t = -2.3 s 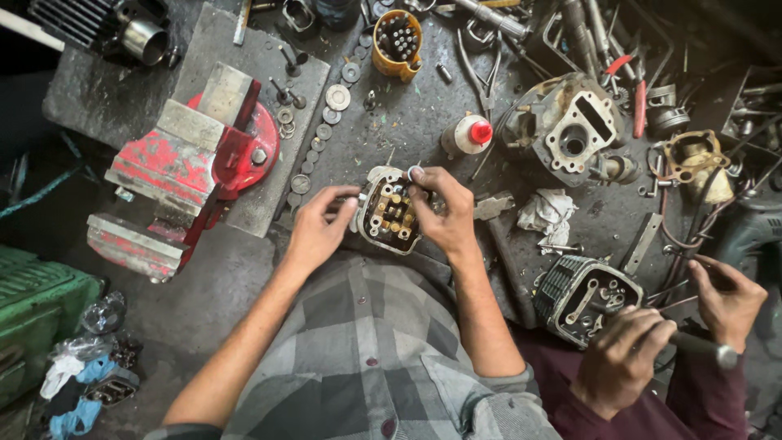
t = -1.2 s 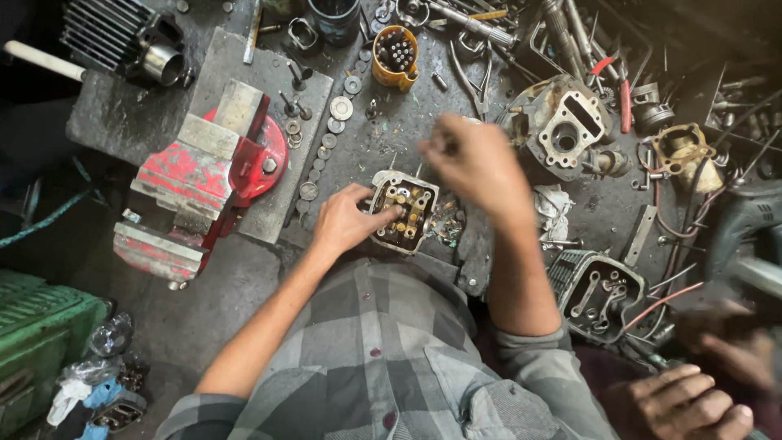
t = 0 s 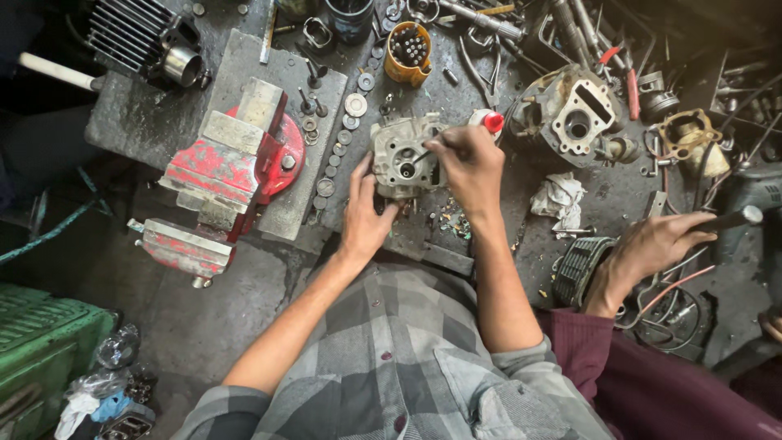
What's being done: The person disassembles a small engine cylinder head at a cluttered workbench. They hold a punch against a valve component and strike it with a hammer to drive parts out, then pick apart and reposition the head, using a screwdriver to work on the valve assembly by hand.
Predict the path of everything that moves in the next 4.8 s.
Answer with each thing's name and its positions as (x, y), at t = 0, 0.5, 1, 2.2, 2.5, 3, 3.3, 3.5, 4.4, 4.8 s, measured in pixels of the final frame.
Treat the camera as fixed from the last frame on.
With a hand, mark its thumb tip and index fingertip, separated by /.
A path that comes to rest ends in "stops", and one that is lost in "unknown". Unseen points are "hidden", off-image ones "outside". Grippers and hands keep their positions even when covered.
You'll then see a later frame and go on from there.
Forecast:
small aluminium cylinder head: (408, 159) (388, 183) (385, 193) (388, 191) stops
steel engine valve: (420, 155) (396, 186) (385, 197) (381, 204) stops
left hand: (399, 202)/(383, 169) (365, 223)/(361, 190) (359, 234)/(350, 212) (364, 220)/(355, 201) stops
right hand: (434, 144)/(450, 141) (392, 175)/(409, 168) (386, 210)/(388, 200) (374, 233)/(379, 201) (370, 228)/(372, 202) (374, 227)/(377, 204) (374, 222)/(377, 197) (370, 229)/(379, 201) (371, 222)/(375, 205) (366, 228)/(379, 201)

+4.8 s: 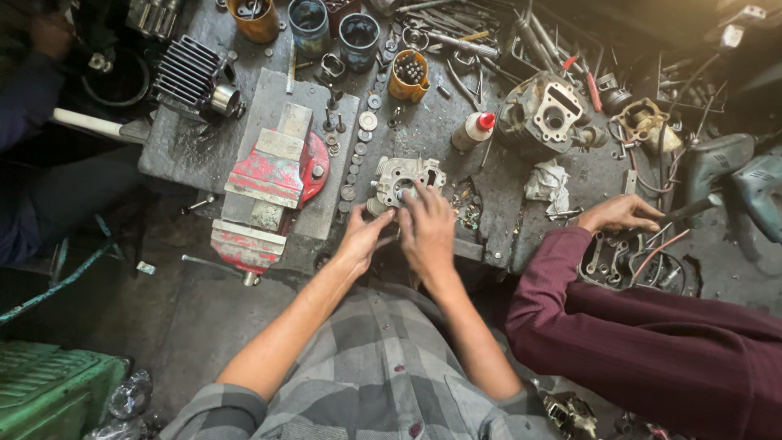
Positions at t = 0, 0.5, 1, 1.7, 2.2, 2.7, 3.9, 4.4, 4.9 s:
small aluminium cylinder head: (407, 185) (406, 185) (407, 185) (408, 185) (408, 184) (406, 184) (412, 169) stops
steel engine valve: (408, 194) (408, 194) (406, 194) (409, 194) (409, 194) (406, 195) (417, 176) stops
left hand: (392, 212)/(378, 201) (391, 211)/(375, 200) (391, 211)/(377, 201) (392, 213)/(378, 203) (393, 210)/(378, 201) (395, 210)/(379, 200) (402, 185)/(374, 174) (407, 185)/(383, 173) (409, 187)/(384, 176)
right hand: (397, 215)/(406, 191) (399, 215)/(408, 192) (405, 202)/(409, 193) (403, 214)/(407, 191) (400, 213)/(404, 196) (402, 204)/(405, 195) (439, 154)/(447, 144) unknown

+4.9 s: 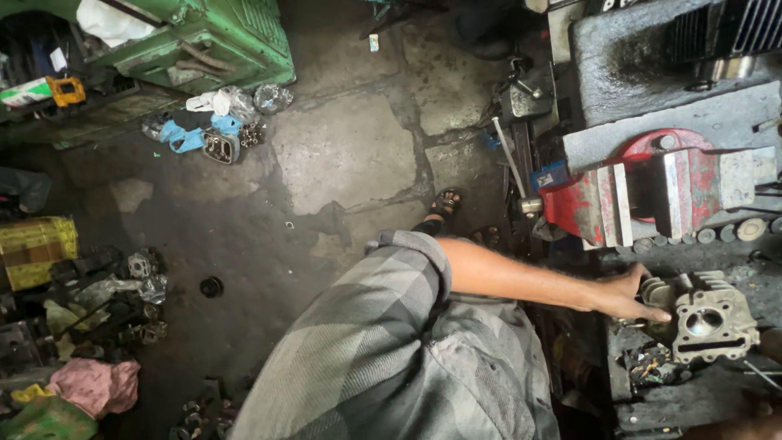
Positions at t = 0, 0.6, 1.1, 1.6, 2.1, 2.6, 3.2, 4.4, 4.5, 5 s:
small aluminium cylinder head: (709, 319) (695, 303) (690, 297) (712, 309) (696, 317) (678, 312) (678, 307) (682, 312) stops
steel engine valve: (698, 325) hidden hidden hidden hidden (698, 331) (676, 318) stops
left hand: (686, 327)/(656, 274) (695, 320)/(656, 255) (698, 319)/(660, 260) (690, 326)/(657, 269) (664, 324)/(648, 292) (648, 317)/(633, 281) (642, 313)/(631, 278) (649, 317)/(637, 283) stops
right hand: (770, 389)/outside (720, 294)/(742, 297) (737, 273)/(748, 275) (777, 335)/outside (746, 368)/(759, 376) (710, 336)/(717, 343) (665, 330)/(693, 330) (654, 332)/(694, 329) (660, 336)/(704, 335) (674, 329)/(686, 332)

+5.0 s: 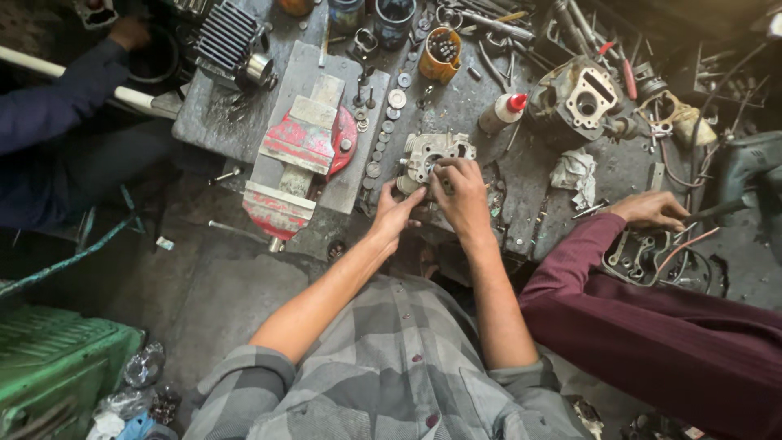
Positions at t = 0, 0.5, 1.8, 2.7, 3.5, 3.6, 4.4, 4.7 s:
steel engine valve: (436, 171) (435, 171) (716, 58) (441, 158) (436, 168) (438, 171) (435, 173) (431, 170)
right hand: (432, 179)/(436, 174) (436, 180)/(440, 166) (755, 72)/(773, 36) (439, 151)/(457, 153) (434, 185)/(439, 169) (433, 185)/(439, 165) (433, 190)/(437, 170) (433, 177)/(439, 173)

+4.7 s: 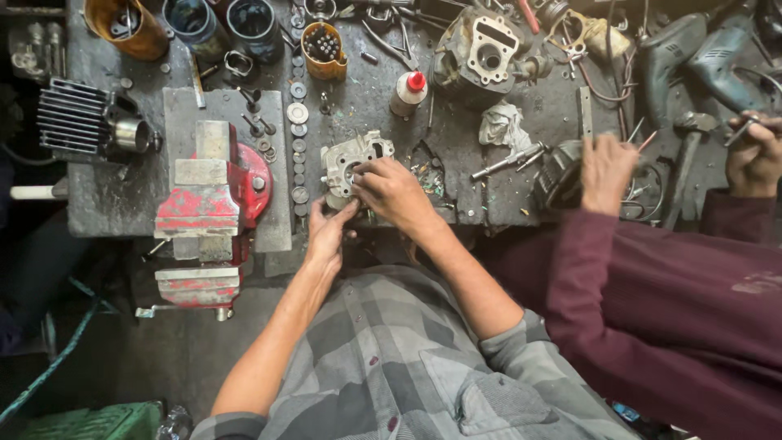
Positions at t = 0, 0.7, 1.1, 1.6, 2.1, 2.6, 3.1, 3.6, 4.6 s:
small aluminium cylinder head: (356, 166) (355, 166) (354, 169) (358, 169) (358, 169) (358, 169) (360, 167) (376, 172) (351, 189)
steel engine valve: (356, 177) (356, 177) (353, 140) (349, 84) (202, 104) (224, 107) stops
left hand: (355, 203)/(336, 194) (355, 202)/(334, 192) (357, 199)/(336, 187) (311, 243)/(314, 231) (268, 285)/(271, 269) (298, 294)/(297, 276) (351, 190)/(322, 161) (356, 191)/(339, 161) (311, 194)/(316, 176)
right hand: (355, 189)/(360, 182) (362, 192)/(362, 179) (373, 137)/(378, 105) (347, 93)/(347, 77) (210, 110)/(201, 101) (278, 47)/(287, 31) (392, 141)/(372, 150) (393, 164)/(400, 148) (353, 229)/(366, 168)

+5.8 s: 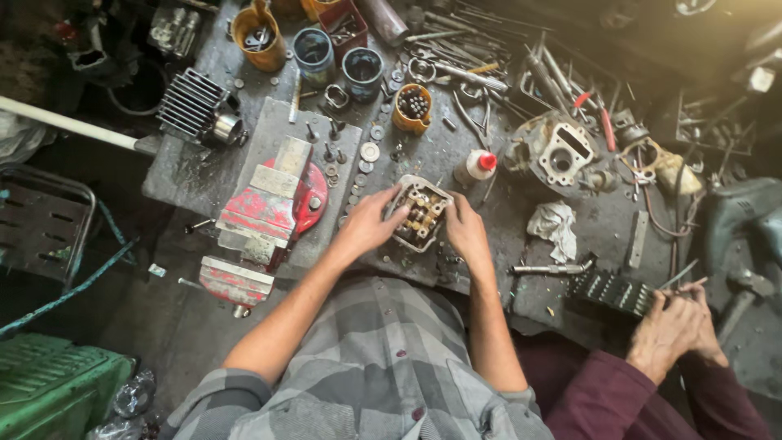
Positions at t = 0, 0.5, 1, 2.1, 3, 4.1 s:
left hand: (407, 209)/(400, 183) (359, 216)/(361, 208) (373, 236)/(377, 228) (373, 222)/(378, 214) (374, 223)/(380, 215) (370, 216)/(374, 208)
right hand: (450, 199)/(449, 190) (382, 170)/(370, 152) (363, 163)/(351, 149) (370, 161)/(370, 154) (377, 160)/(374, 153) (401, 168)/(400, 160)

